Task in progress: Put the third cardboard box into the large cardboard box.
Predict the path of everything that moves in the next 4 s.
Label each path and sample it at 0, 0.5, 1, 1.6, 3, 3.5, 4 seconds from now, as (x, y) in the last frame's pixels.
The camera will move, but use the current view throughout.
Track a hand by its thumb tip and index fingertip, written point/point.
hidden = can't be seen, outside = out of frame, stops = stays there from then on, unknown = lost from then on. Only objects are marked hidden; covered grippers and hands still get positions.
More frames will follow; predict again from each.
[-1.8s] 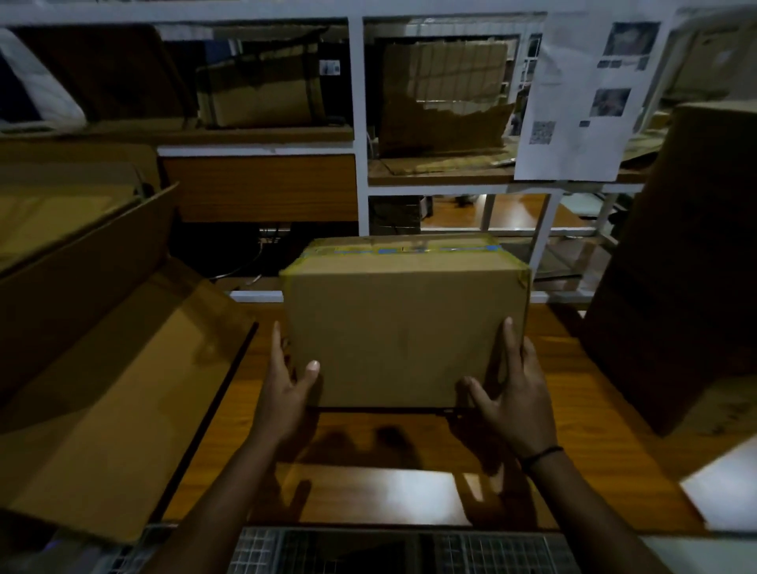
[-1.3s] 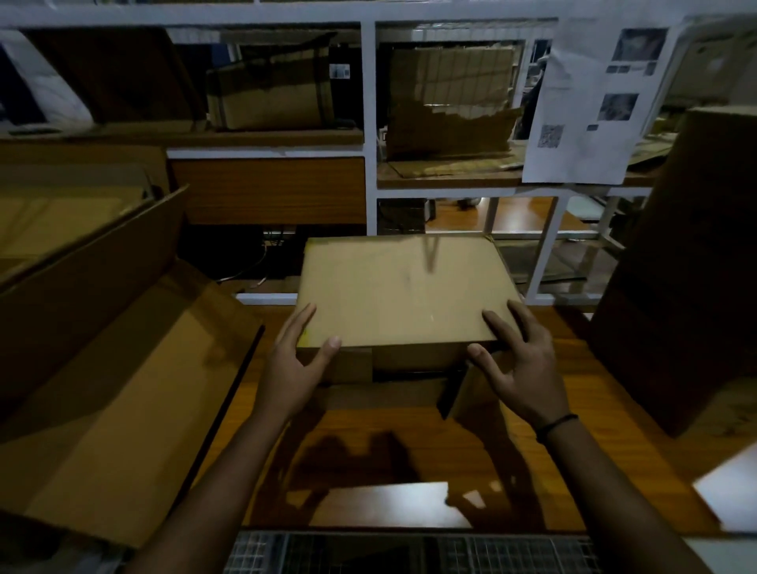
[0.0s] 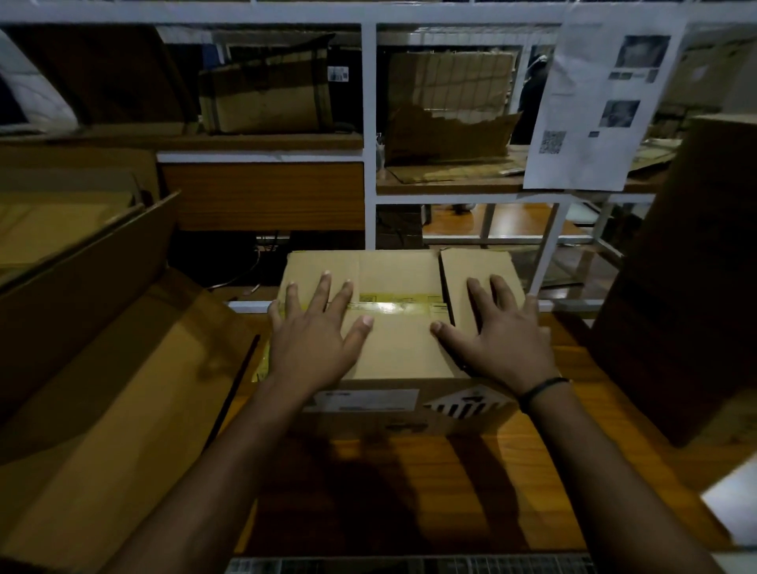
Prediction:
cardboard box with yellow tape and hazard label: (400, 346) (403, 345) (406, 345) (407, 346) (417, 350) (414, 346) (407, 345)
left hand: (368, 314)/(348, 277) (407, 305)/(384, 276) (405, 302)/(383, 274) (406, 301)/(383, 275) (395, 357)/(399, 320) (396, 356)/(373, 303) (361, 330)/(295, 288)
right hand: (436, 323)/(473, 277) (436, 303)/(459, 293) (548, 236)/(549, 222) (519, 312)/(532, 320) (417, 351)/(415, 336) (407, 352)/(406, 335) (406, 354)/(406, 336)

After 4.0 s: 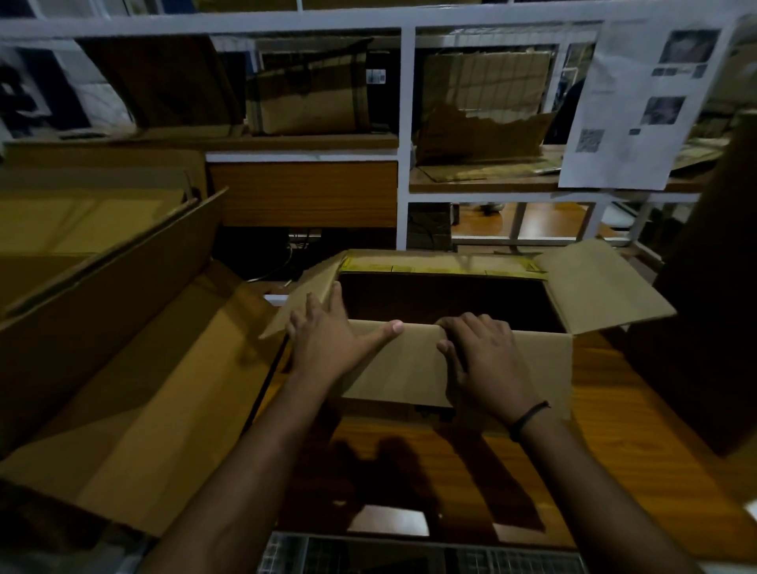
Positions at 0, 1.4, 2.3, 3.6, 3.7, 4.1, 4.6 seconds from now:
cardboard box with yellow tape and hazard label: (440, 336) (423, 353) (421, 354) (427, 329) (423, 320) (429, 319) (428, 329)
left hand: (396, 321)/(333, 279) (396, 283)/(399, 250) (370, 268)/(369, 254) (363, 295)/(350, 309) (357, 284)/(348, 297) (376, 334)/(366, 316) (319, 270)/(305, 261)
right hand: (440, 345)/(439, 327) (437, 271)/(435, 248) (467, 269)/(464, 259) (472, 292)/(505, 268) (473, 277)/(499, 264) (420, 396)/(452, 326) (478, 273)/(541, 220)

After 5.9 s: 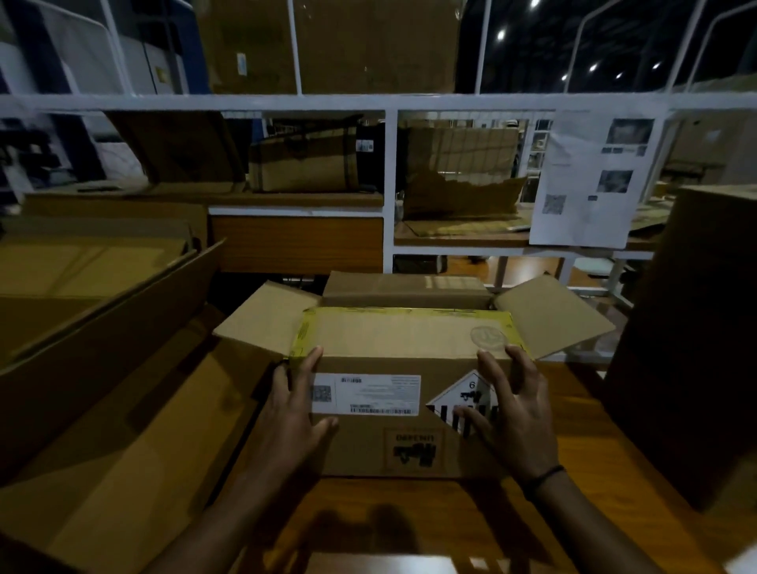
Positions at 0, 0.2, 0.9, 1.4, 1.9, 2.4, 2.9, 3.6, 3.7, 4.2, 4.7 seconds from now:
cardboard box with yellow tape and hazard label: (408, 379) (411, 338) (334, 156) (37, 142) outside outside outside outside outside outside outside
left hand: (336, 421)/(317, 346) (334, 371)/(315, 296) (230, 165)/(182, 28) outside outside outside outside outside outside outside outside
right hand: (460, 413)/(483, 354) (467, 370)/(498, 314) (407, 188)/(460, 91) (141, 168)/(155, 53) outside outside outside outside outside outside outside

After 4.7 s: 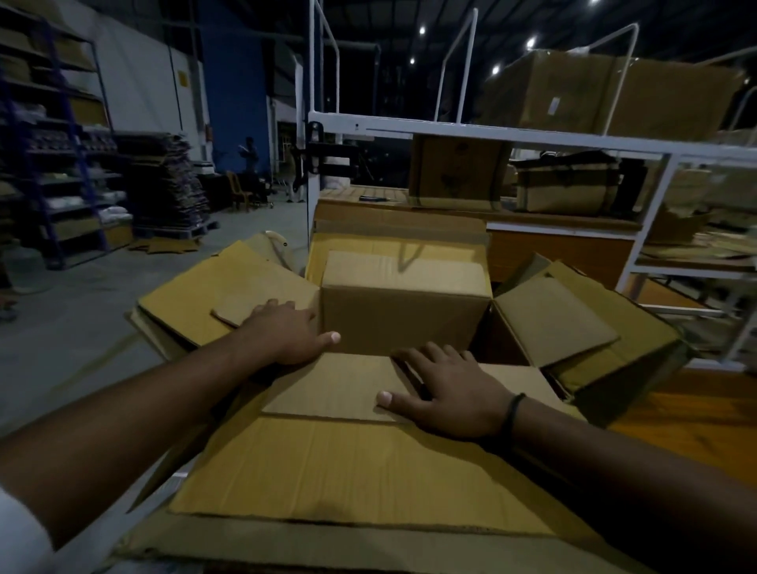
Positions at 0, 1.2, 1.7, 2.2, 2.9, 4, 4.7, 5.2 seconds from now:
cardboard box with yellow tape and hazard label: (405, 341) (402, 351) (397, 354) (395, 354) (396, 353) (392, 332) (397, 327) (395, 326)
left hand: (338, 333)/(307, 311) (384, 286)/(376, 272) (384, 297)/(362, 271) (389, 301)/(370, 272) (392, 302)/(376, 270) (355, 316)/(337, 302) (355, 318)/(344, 324) (374, 326)/(359, 346)
right hand: (382, 397)/(392, 352) (405, 300)/(418, 280) (396, 294)/(408, 273) (398, 294)/(416, 274) (400, 293)/(415, 273) (428, 299)/(445, 291) (372, 333)/(393, 359) (375, 341)/(404, 366)

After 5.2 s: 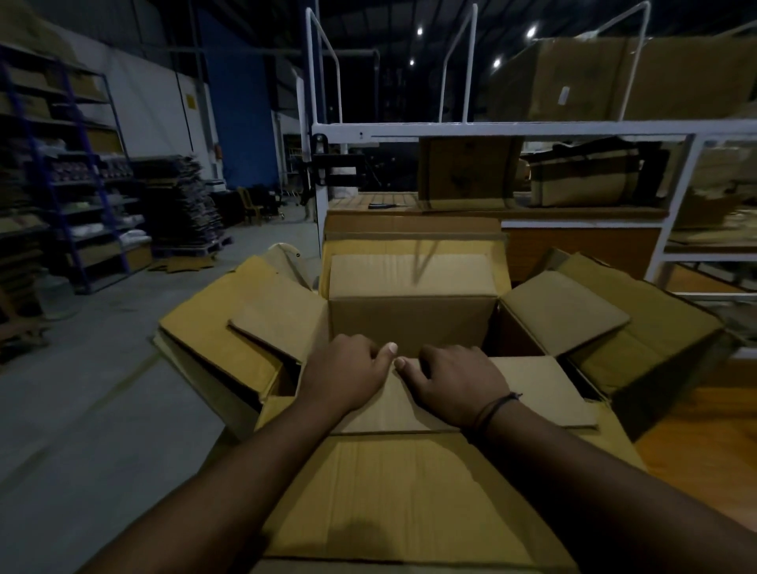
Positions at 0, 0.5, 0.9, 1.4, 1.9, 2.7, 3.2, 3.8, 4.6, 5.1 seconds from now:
cardboard box with yellow tape and hazard label: (414, 338) (414, 343) (418, 350) (416, 349) (418, 354) (458, 366) stops
left hand: (392, 339)/(378, 360) (391, 337)/(364, 369) (392, 348)/(377, 367) (347, 344)/(307, 326) (401, 370)/(373, 348) (426, 323)/(384, 281) (484, 196)/(426, 102) (417, 355)/(370, 287) (460, 357)/(405, 310) outside/(742, 256)
right hand: (395, 356)/(426, 379) (397, 354)/(434, 384) (403, 363)/(427, 380) (479, 340)/(526, 341) (422, 374)/(448, 353) (470, 319)/(492, 264) (533, 202)/(573, 121) (479, 336)/(506, 271) (559, 352)/(578, 300) outside

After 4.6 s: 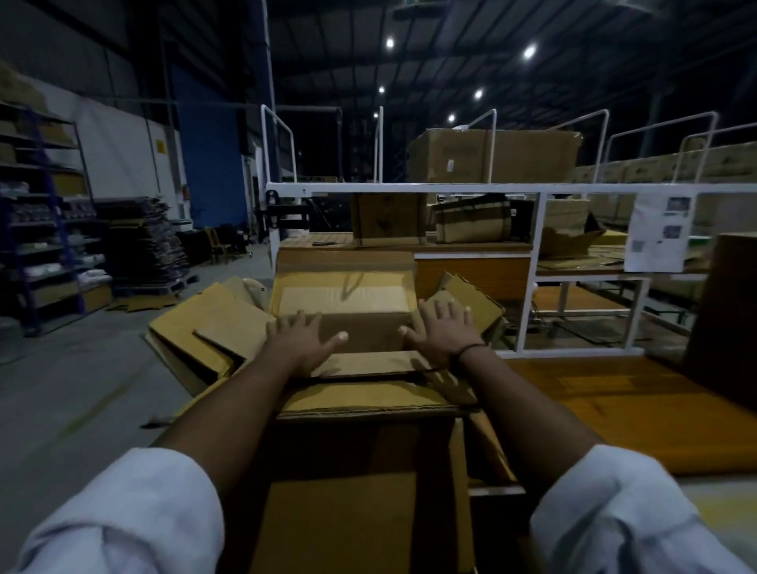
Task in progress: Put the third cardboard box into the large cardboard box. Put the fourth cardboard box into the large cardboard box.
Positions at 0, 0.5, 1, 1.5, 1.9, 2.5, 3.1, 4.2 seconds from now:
Dabur Amla cardboard box: (731, 290) (731, 290) (731, 290) (731, 290) (731, 290) outside outside (597, 343)
left hand: (345, 334)/(317, 310) (525, 303)/(495, 268) (665, 326)/(641, 296) (704, 332)/(692, 303) (734, 303)/(726, 273) (754, 273)/(742, 239) (710, 274)/(684, 247) (572, 379)/(534, 354)
right hand: (402, 327)/(421, 298) (577, 300)/(607, 268) (730, 330)/outside outside outside outside outside (626, 382)/(646, 370)

